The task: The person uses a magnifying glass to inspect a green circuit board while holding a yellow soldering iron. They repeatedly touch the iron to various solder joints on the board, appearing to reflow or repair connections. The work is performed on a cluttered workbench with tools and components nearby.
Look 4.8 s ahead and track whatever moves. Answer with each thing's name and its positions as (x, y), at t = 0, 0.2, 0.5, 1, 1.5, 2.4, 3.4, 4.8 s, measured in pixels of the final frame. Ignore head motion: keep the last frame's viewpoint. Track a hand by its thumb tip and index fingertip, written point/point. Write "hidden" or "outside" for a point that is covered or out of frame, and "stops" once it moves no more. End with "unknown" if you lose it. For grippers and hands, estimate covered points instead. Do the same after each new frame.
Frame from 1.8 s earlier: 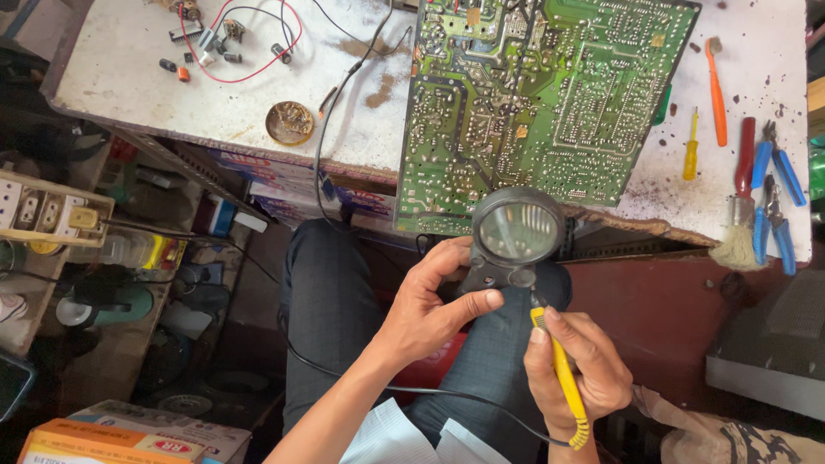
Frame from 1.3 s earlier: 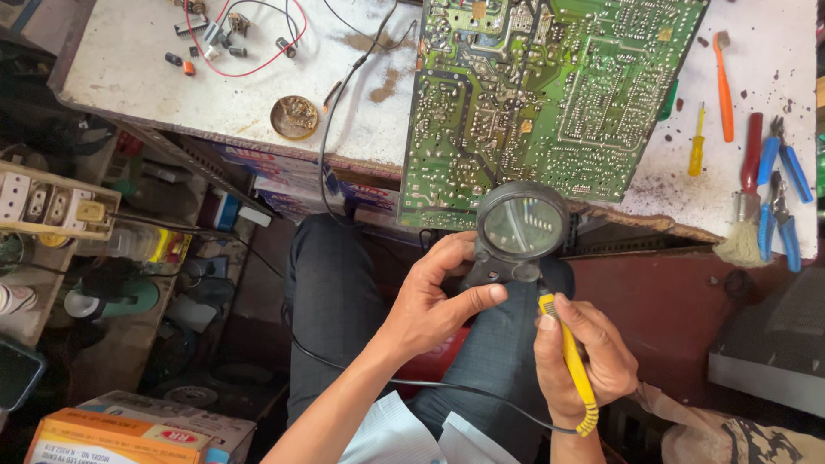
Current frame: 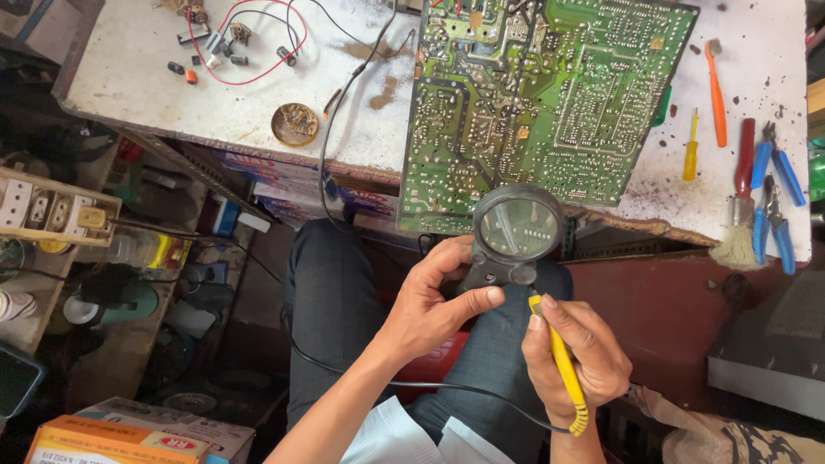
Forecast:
black magnifying glass: (514, 241) (514, 239) (525, 237) (531, 241) (532, 241) (498, 236) (504, 238) (508, 235)
yellow soldering iron: (545, 321) (565, 322) (598, 321) (593, 321) (594, 312) (743, 281) (735, 273) (719, 273)
left hand: (500, 298)/(495, 257) (501, 297)/(496, 256) (509, 295)/(500, 259) (517, 300)/(505, 262) (517, 299)/(504, 263) (497, 295)/(498, 254) stops
right hand: (538, 312)/(547, 298) (564, 319)/(574, 302) (602, 322)/(605, 306) (595, 322)/(598, 307) (605, 310)/(596, 297) (751, 266)/(746, 261) (739, 263)/(739, 254) (725, 266)/(725, 255)

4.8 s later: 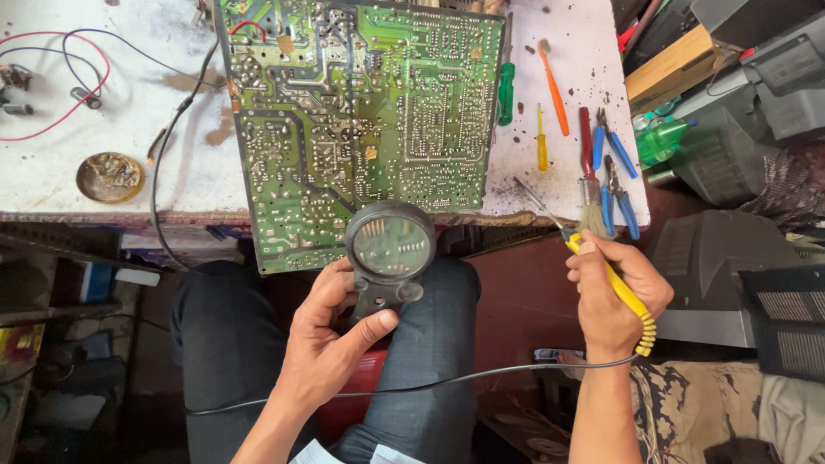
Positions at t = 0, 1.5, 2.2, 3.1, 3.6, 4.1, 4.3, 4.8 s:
black magnifying glass: (388, 258) (394, 255) (398, 255) (397, 254) (398, 254) (406, 259) stops
yellow soldering iron: (586, 251) (536, 208) (526, 167) (538, 176) (537, 172) (547, 278) (514, 304) (488, 320)
left hand: (391, 321)/(384, 283) (386, 320)/(379, 285) (389, 321)/(380, 288) (389, 321)/(381, 286) (388, 321)/(381, 287) (398, 323)/(388, 288) (405, 326)/(392, 291) (408, 323)/(396, 283)
right hand: (589, 244)/(588, 234) (546, 190)/(527, 201) (534, 143)/(518, 161) (544, 151)/(530, 173) (545, 146)/(532, 167) (569, 262)/(542, 261) (530, 299)/(513, 289) (490, 318)/(495, 303)

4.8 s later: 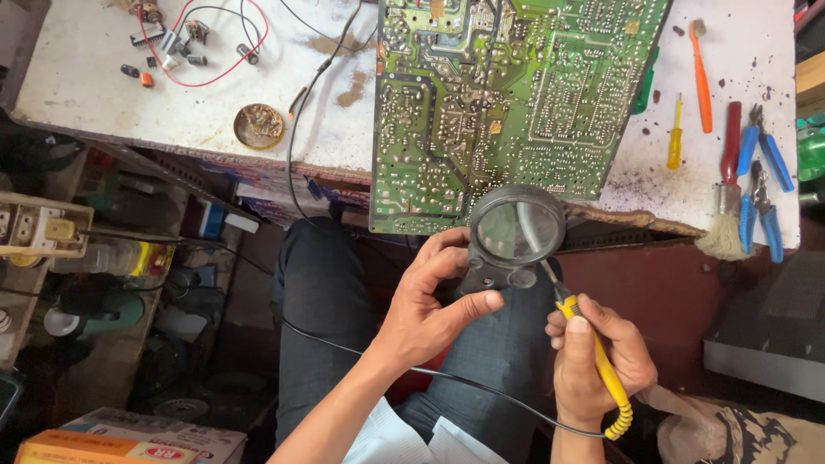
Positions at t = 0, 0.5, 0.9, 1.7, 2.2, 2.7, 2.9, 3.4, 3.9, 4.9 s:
yellow soldering iron: (576, 320) (571, 317) (572, 318) (553, 321) (543, 322) (543, 323) (545, 322) (552, 318) (553, 317) (573, 316)
right hand: (580, 318)/(587, 304) (572, 315)/(578, 302) (572, 317)/(580, 304) (550, 317)/(557, 302) (537, 314)/(545, 300) (535, 314)/(542, 301) (540, 313)/(548, 300) (544, 309)/(553, 294) (550, 310)/(559, 295) (569, 310)/(579, 296)

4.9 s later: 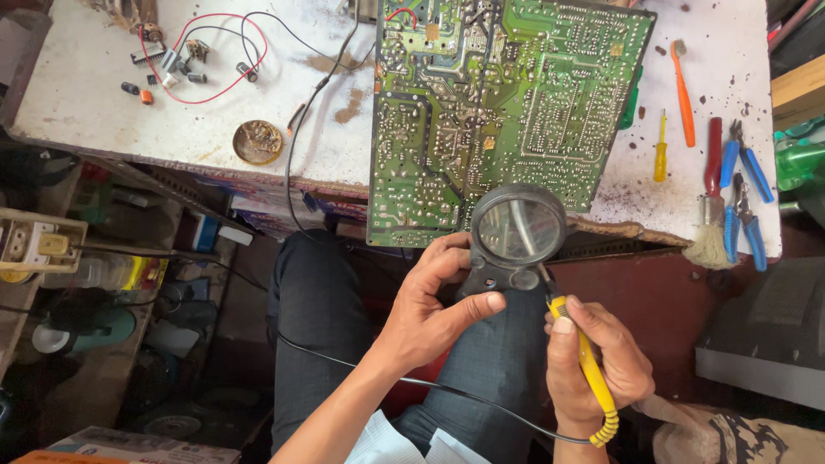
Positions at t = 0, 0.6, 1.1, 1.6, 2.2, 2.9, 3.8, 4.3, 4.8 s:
black magnifying glass: (514, 241) (515, 241) (514, 240) (510, 236) (506, 235) (498, 231) (474, 230) (486, 229) (204, 177)
yellow soldering iron: (567, 321) (549, 321) (547, 322) (557, 320) (549, 317) (557, 309) (695, 291) (696, 180) (642, 215)
small yellow screwdriver: (661, 148) (661, 148) (661, 148) (661, 148) (661, 148) (661, 148) (661, 148) (661, 148) (532, 145)
left hand: (502, 305)/(490, 264) (501, 306)/(489, 265) (500, 305)/(491, 263) (496, 302)/(484, 263) (493, 299)/(480, 263) (488, 295)/(480, 262) (473, 296)/(472, 256) (480, 294)/(479, 258) (298, 224)/(258, 217)
right hand: (563, 316)/(572, 301) (546, 313)/(554, 297) (540, 313)/(549, 298) (554, 314)/(564, 298) (543, 309)/(553, 292) (557, 306)/(565, 290) (717, 319)/(710, 278) (670, 176)/(688, 162) (628, 262)/(649, 254)

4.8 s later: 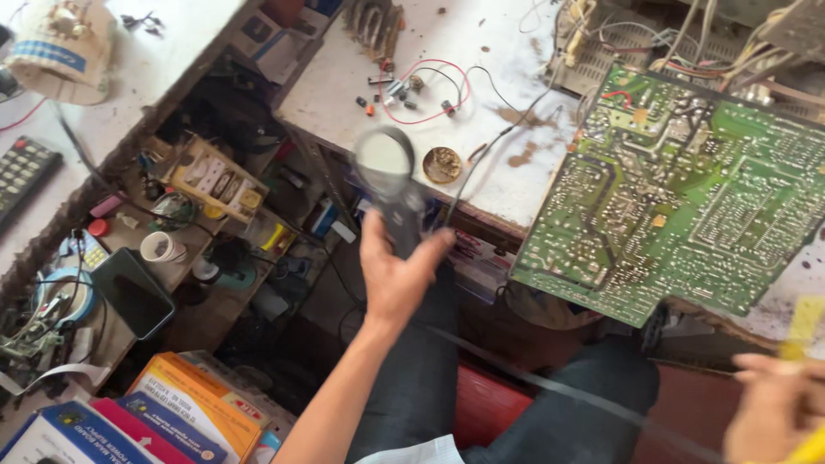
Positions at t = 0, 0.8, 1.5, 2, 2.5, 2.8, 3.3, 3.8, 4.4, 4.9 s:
black magnifying glass: (391, 178) (389, 121) (383, 126) (472, 221) (613, 268) (613, 270) (614, 272) (616, 276) stops
yellow soldering iron: (802, 329) (469, 166) (546, 206) (734, 346) (705, 316) (704, 314) (699, 326) (700, 322) (697, 329) (717, 328)
small yellow screwdriver: (680, 231) (429, 157) (473, 189) (659, 295) (646, 269) (654, 268) (648, 277) (654, 277) (649, 282) (667, 283)
left hand: (448, 236)/(417, 220) (434, 178)/(391, 154) (433, 182)/(391, 161) (482, 274)/(471, 262) (601, 325)/(585, 286) (602, 327)/(589, 295) (604, 331)/(591, 299) stops
right hand: (774, 371)/(803, 370) (451, 186)/(444, 166) (511, 211)/(516, 204) (681, 330)/(720, 333) (657, 302)/(683, 306) (656, 300)/(681, 303) (650, 308)/(672, 314) (647, 305)/(672, 313) (650, 312)/(672, 318) (676, 311)/(698, 319)

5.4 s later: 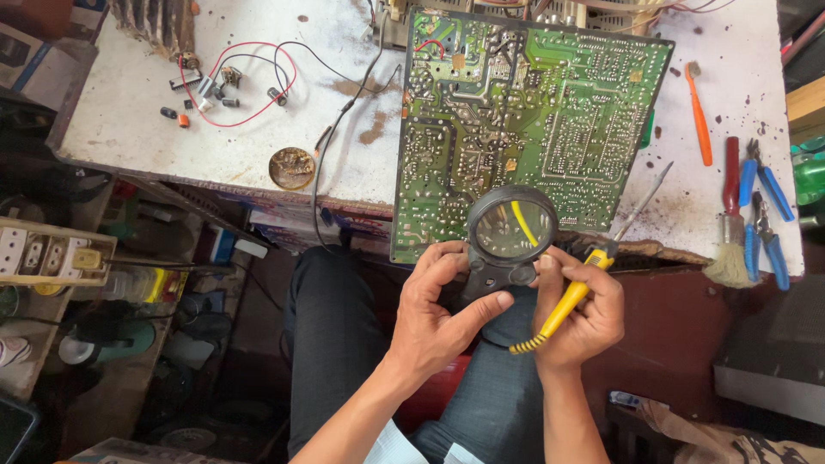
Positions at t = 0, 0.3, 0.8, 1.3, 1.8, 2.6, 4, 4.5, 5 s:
black magnifying glass: (508, 241) (508, 242) (509, 241) (506, 238) (504, 235) (510, 227) (486, 225) (507, 217) (508, 218)
yellow soldering iron: (593, 268) (597, 263) (594, 266) (594, 255) (729, 268) (709, 338) (692, 270) (713, 232) (614, 247)
small yellow screwdriver: (532, 240) (542, 237) (535, 240) (540, 228) (680, 227) (676, 220) (676, 220) (676, 204) (566, 226)
left hand: (508, 303)/(488, 268) (509, 303)/(488, 269) (509, 303)/(487, 269) (509, 302)/(489, 268) (508, 299)/(492, 268) (512, 288)/(496, 257) (493, 287)/(481, 252) (510, 285)/(496, 250) (512, 287)/(497, 247)
right hand: (550, 260)/(571, 267) (552, 257)/(574, 263) (550, 259)/(574, 265) (549, 248)/(573, 254) (688, 244)/(707, 250) (763, 380)/(712, 333) (707, 281)/(691, 257) (671, 230)/(683, 230) (569, 245)/(596, 236)

